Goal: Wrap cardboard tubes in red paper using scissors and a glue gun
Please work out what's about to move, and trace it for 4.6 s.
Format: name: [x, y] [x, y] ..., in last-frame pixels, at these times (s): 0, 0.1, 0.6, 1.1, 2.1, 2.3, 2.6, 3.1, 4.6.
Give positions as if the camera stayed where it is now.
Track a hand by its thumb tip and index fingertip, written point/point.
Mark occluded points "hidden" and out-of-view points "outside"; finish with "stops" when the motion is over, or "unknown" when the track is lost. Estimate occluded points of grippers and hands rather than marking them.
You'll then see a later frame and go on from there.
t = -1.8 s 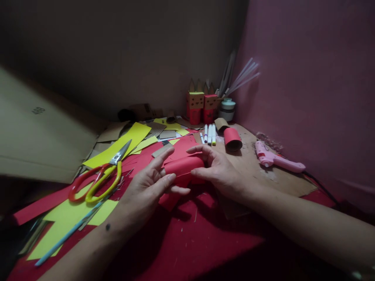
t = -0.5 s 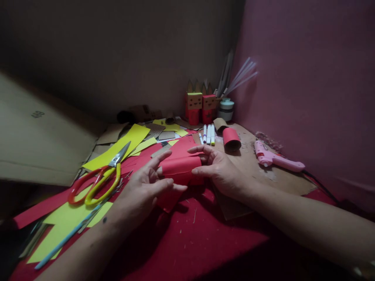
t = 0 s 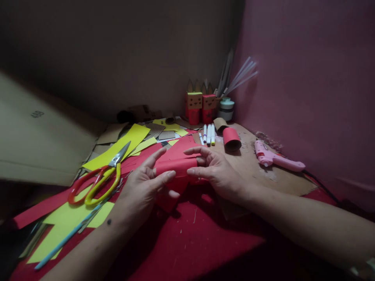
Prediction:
red paper-wrapped cardboard tube: [177, 169] [180, 167] [175, 168] [183, 165] [178, 169] [179, 164] [194, 148] [186, 155] [184, 152]
left hand: [179, 173]/[166, 148] [174, 172]/[162, 147] [174, 167]/[160, 145] [182, 175]/[170, 148] [180, 174]/[169, 149] [178, 172]/[167, 146] [162, 151]/[158, 137] [189, 156]/[190, 153] [186, 166]/[171, 136]
right hand: [188, 172]/[187, 153] [191, 169]/[189, 150] [185, 177]/[183, 150] [191, 173]/[187, 149] [191, 172]/[184, 153] [185, 170]/[181, 145] [198, 151]/[198, 135] [195, 160]/[192, 142] [199, 161]/[192, 142]

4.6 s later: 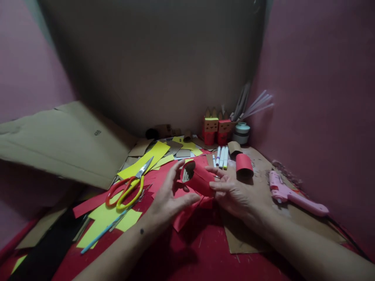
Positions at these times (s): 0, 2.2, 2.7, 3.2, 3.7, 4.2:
red paper-wrapped cardboard tube: [198, 178] [211, 183] [211, 188] stops
red and yellow handled scissors: [132, 183] hidden [163, 209] [162, 207] [162, 214] [167, 212]
right hand: [210, 188]/[206, 167] [208, 212]/[207, 190] [212, 218]/[207, 195] [209, 213]/[203, 191] [211, 219]/[201, 192] [202, 211]/[194, 183]

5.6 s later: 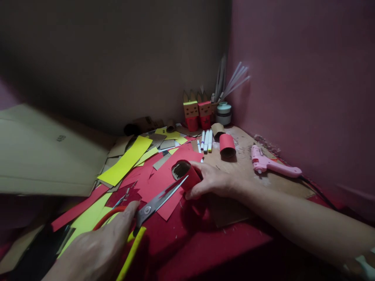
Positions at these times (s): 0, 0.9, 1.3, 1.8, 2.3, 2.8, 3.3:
red paper-wrapped cardboard tube: [186, 176] [185, 181] [185, 180] [186, 178] [186, 180] [186, 180] [184, 183]
left hand: [119, 238]/[137, 204] [110, 239]/[129, 207] [127, 236]/[139, 202] [121, 237]/[135, 205] [135, 235]/[144, 198] [125, 238]/[137, 207] [135, 233]/[142, 205]
right hand: [187, 202]/[183, 181] [188, 206]/[180, 185] [184, 205]/[177, 184] [184, 201]/[180, 177] [183, 208]/[174, 181] [185, 203]/[176, 181] [183, 208]/[171, 185]

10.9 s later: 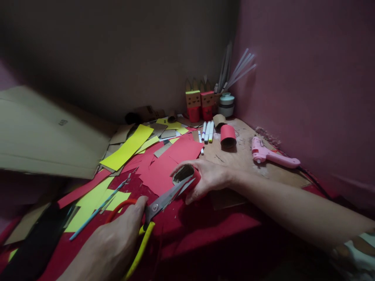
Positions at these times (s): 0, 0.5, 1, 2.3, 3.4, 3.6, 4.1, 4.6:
red paper-wrapped cardboard tube: [187, 176] [186, 174] [186, 173] [185, 172] [185, 172] [184, 172] [184, 170] [189, 165]
red and yellow handled scissors: [146, 215] [148, 212] hidden [150, 207] [150, 205] [151, 203] [149, 203] [142, 197]
right hand: [188, 205]/[173, 179] [184, 198]/[177, 178] [183, 196]/[177, 177] [181, 196]/[177, 176] [179, 193]/[179, 180] [180, 196]/[180, 184] [178, 189]/[177, 173] [182, 179]/[181, 162]

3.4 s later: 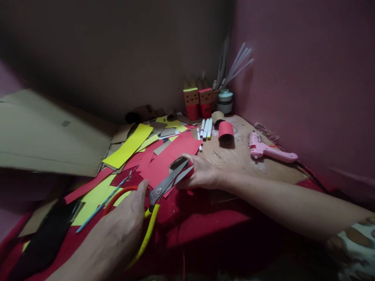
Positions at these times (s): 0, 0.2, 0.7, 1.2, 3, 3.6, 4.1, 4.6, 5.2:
red paper-wrapped cardboard tube: [182, 168] [181, 168] [181, 166] [186, 161] [187, 157] [186, 156] [187, 156] [187, 158] [187, 160]
red and yellow handled scissors: [149, 200] [151, 198] [149, 198] [141, 193] [147, 185] [163, 187] [163, 187] [144, 165] [150, 163]
left hand: [138, 209]/[147, 187] [136, 207]/[148, 186] [132, 211]/[146, 192] [138, 204]/[140, 177] [141, 194]/[144, 173] [150, 197]/[156, 184] [150, 202]/[160, 192] [152, 176]/[151, 162] [166, 172]/[159, 162]
right hand: [177, 188]/[177, 176] [177, 191]/[177, 179] [176, 185]/[174, 170] [179, 175]/[178, 159] [176, 174]/[181, 157] [183, 170]/[183, 156] [180, 167]/[183, 156] [174, 171]/[186, 164] [183, 168]/[181, 158]

